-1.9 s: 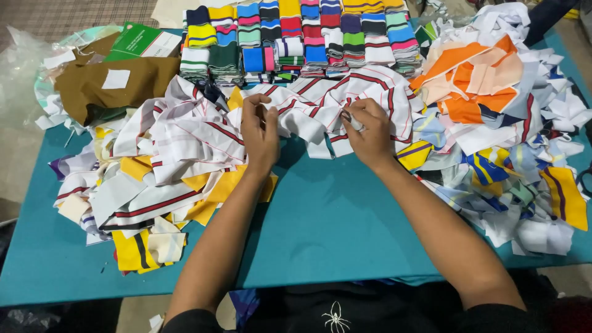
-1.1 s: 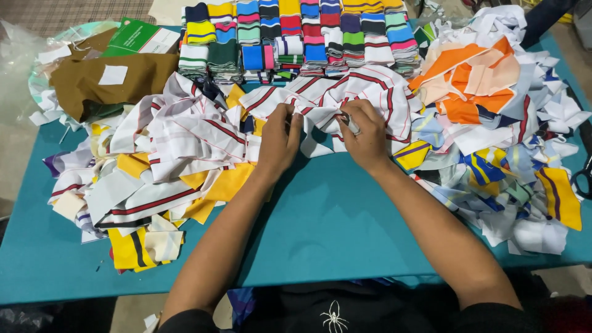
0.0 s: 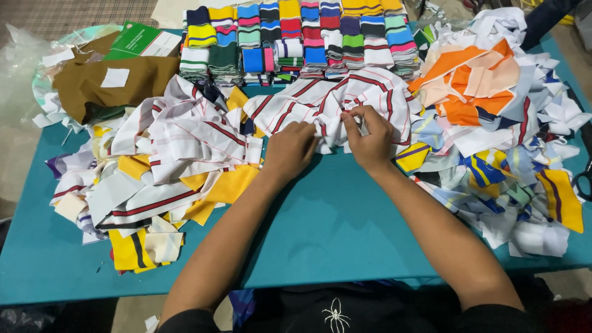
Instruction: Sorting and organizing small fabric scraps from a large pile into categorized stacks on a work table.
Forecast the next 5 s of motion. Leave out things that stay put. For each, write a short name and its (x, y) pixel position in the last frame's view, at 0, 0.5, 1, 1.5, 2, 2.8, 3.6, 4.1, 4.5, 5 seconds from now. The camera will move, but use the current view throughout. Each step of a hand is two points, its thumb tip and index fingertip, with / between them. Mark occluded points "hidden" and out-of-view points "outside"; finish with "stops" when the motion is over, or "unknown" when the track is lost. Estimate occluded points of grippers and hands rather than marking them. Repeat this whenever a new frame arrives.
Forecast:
small white thread snips: (358, 123) (357, 124) (355, 121) (361, 119) (363, 130) (352, 123) (341, 128) (365, 106) (327, 137) (327, 143)
left hand: (320, 138)/(312, 142) (288, 108)/(292, 116) (284, 107)/(282, 102) (294, 108)/(292, 123) (321, 131)/(309, 102) (296, 115)/(294, 92) (298, 115)/(265, 75) (307, 108)/(293, 78) (304, 122)/(296, 96) (310, 124)/(303, 96)
right hand: (348, 113)/(349, 116) (342, 114)/(344, 117) (345, 112)/(346, 114) (351, 107)/(351, 113) (350, 114)/(347, 125) (339, 113)/(341, 120) (330, 127)/(334, 119) (351, 98)/(361, 87) (327, 121)/(323, 127) (327, 124)/(318, 144)

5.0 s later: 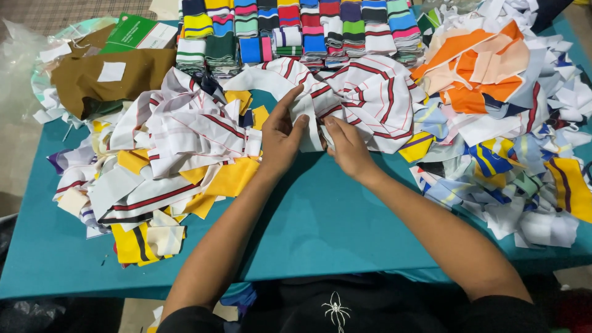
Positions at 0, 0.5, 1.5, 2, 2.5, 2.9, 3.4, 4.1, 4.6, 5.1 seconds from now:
white fabric with red stripes: (340, 94) (340, 94) (340, 95) (340, 95) (343, 95) (338, 97) (332, 110) (341, 119) (338, 114) (349, 107)
small white thread snips: (327, 135) (329, 131) (332, 131) (332, 131) (336, 127) (349, 116) (387, 108) (375, 96) (374, 98) (316, 117)
left hand: (309, 116)/(301, 86) (319, 123)/(305, 87) (324, 131)/(308, 89) (323, 132)/(307, 87) (329, 140)/(319, 92) (299, 108)/(294, 88) (272, 97)/(260, 60) (301, 111)/(290, 75) (300, 118)/(297, 90) (300, 119)/(296, 83)
right hand: (327, 115)/(318, 135) (330, 114)/(320, 131) (335, 109)/(327, 126) (336, 111)/(326, 125) (338, 102)/(329, 124) (337, 117)/(352, 98) (361, 117)/(365, 118) (358, 98)/(377, 82) (370, 102)/(373, 88) (322, 115)/(310, 119)

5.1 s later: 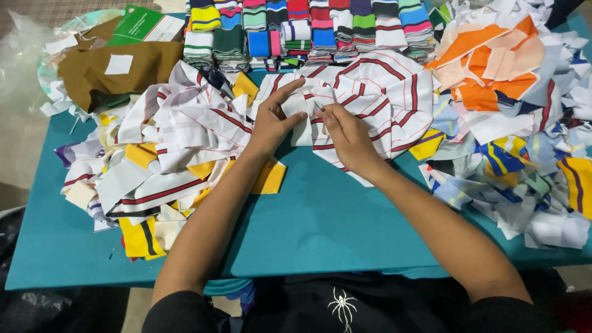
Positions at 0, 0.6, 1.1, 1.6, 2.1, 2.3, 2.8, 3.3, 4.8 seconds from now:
small white thread snips: (323, 113) (324, 133) (325, 133) (327, 140) (358, 95) (332, 131) (329, 132) (333, 127) (335, 128)
left hand: (307, 115)/(303, 78) (311, 113)/(296, 70) (312, 112)/(294, 68) (314, 111)/(297, 70) (300, 106)/(295, 75) (304, 106)/(303, 80) (315, 111)/(308, 78) (322, 118)/(310, 80) (326, 125)/(313, 82)
right hand: (329, 111)/(317, 115) (329, 122)/(317, 124) (332, 121)/(317, 131) (331, 125)/(320, 140) (360, 92)/(355, 91) (334, 118)/(323, 126) (333, 119)/(317, 127) (337, 114)/(324, 120) (337, 116)/(326, 123)

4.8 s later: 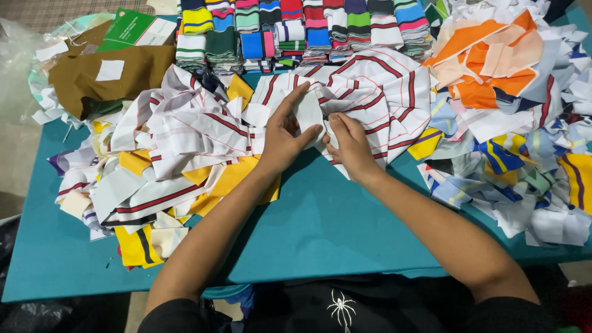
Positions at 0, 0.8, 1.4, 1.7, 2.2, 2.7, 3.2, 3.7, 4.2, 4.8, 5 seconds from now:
white fabric with red stripes: (359, 102) (358, 100) (358, 101) (352, 98) (346, 103) (345, 101) (358, 91) (358, 98) (358, 100) (362, 102) (364, 102)
small white thread snips: (329, 130) (331, 131) (335, 126) (337, 106) (371, 99) (379, 96) (349, 108) (336, 128) (327, 134) (327, 131) (329, 129)
left hand: (320, 127)/(306, 85) (325, 133)/(309, 86) (330, 139)/(316, 87) (312, 116)/(298, 80) (277, 94)/(265, 59) (278, 99)/(278, 78) (302, 110)/(277, 71) (274, 94)/(270, 71) (294, 98)/(278, 71) (311, 110)/(301, 76) (319, 120)/(307, 81)
right hand: (332, 117)/(321, 125) (333, 116)/(321, 120) (335, 109)/(325, 114) (336, 108)/(335, 116) (370, 103)/(370, 91) (378, 102)/(379, 89) (332, 110)/(336, 106) (316, 127)/(324, 122) (330, 117)/(317, 132) (332, 115)/(316, 120) (335, 114)/(318, 117)

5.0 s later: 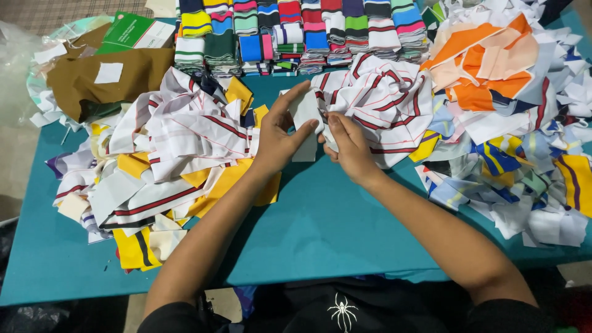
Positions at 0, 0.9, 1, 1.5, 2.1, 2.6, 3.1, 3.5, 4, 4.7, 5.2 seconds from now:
white fabric with red stripes: (363, 105) (364, 105) (364, 103) (364, 105) (364, 104) (365, 104) (367, 104) (366, 103) (367, 103) (362, 92) (343, 85)
small white thread snips: (327, 131) (331, 133) (331, 132) (335, 132) (333, 132) (334, 134) (336, 133) (337, 130) (340, 127) (349, 112) (400, 87)
left hand: (318, 122)/(306, 83) (325, 127)/(302, 80) (324, 127)/(302, 79) (327, 132)/(305, 81) (326, 130)/(302, 81) (326, 133)/(305, 83) (331, 136)/(311, 84) (333, 139)/(313, 88) (338, 144)/(322, 94) (318, 119)/(300, 80) (266, 90)/(260, 59)
right hand: (334, 117)/(316, 120) (334, 114)/(318, 125) (334, 114)/(319, 128) (339, 112)/(324, 126) (335, 113)/(326, 133) (335, 112)/(330, 135) (336, 112)/(332, 134) (336, 112)/(330, 126) (342, 112)/(334, 105) (330, 112)/(341, 107) (394, 82)/(400, 85)

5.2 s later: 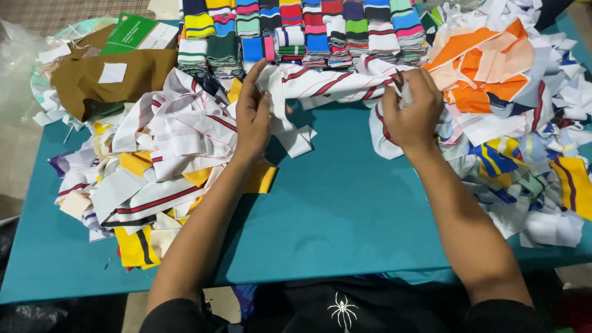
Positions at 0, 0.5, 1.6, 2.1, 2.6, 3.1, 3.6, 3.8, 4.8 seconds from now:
white fabric with red stripes: (344, 89) (346, 119) (346, 117) (343, 119) (346, 117) (363, 114) (367, 113) stops
small white thread snips: (401, 91) (369, 107) (377, 95) (359, 107) (361, 114) (326, 139) (331, 140) (331, 139) (336, 139)
left hand: (268, 93)/(262, 62) (276, 107)/(289, 92) (283, 106)/(289, 93) (294, 112)/(292, 95) (303, 118)/(288, 87) (313, 124)/(296, 86) (326, 134)/(307, 87) (327, 134)/(305, 88) (333, 140)/(312, 90)
right hand: (395, 86)/(400, 89) (366, 116)/(368, 100) (372, 101)/(376, 89) (350, 116)/(361, 91) (341, 110)/(351, 101) (330, 125)/(316, 128) (334, 122)/(320, 129) (335, 121)/(323, 134) (338, 118)/(325, 136)

